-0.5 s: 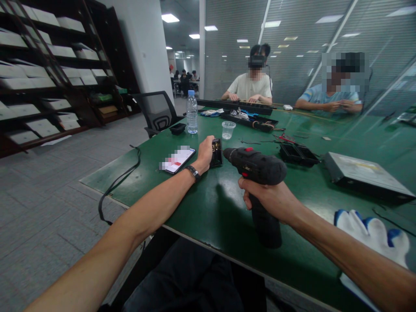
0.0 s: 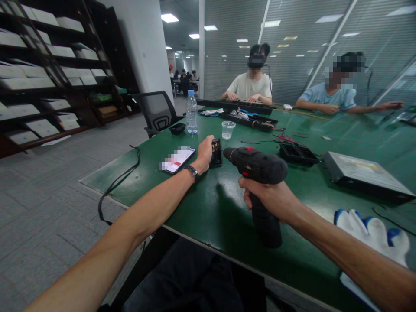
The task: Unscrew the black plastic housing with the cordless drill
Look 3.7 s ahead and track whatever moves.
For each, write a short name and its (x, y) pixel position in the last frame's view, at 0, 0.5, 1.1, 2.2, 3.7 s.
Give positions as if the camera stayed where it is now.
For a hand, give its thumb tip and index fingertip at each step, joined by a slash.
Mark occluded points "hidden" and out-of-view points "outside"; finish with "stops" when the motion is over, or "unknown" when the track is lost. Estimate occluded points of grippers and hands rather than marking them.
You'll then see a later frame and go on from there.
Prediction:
black cordless drill: (259, 178) (259, 178) (259, 178) (259, 177) (282, 161)
black plastic housing: (216, 153) (216, 153) (217, 153) (217, 152) (229, 149)
left hand: (212, 136)/(214, 143) (212, 136)/(214, 143) (212, 135)/(214, 143) (212, 136)/(214, 143) (224, 132)/(229, 140)
right hand: (239, 185)/(246, 193) (238, 185)/(245, 195) (238, 186)/(246, 192) (238, 185)/(247, 197) (262, 162)/(263, 167)

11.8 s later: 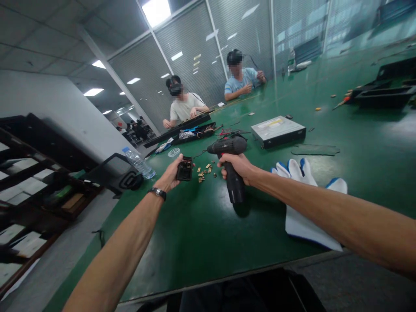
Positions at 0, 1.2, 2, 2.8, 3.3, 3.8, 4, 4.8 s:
black cordless drill: (229, 159) (181, 206) (173, 207) (178, 205) stops
right hand: (219, 163)/(221, 164) (170, 220)/(178, 222) (165, 220)/(170, 219) (169, 219)/(173, 219) (166, 221)/(172, 220) (169, 220)/(176, 222) stops

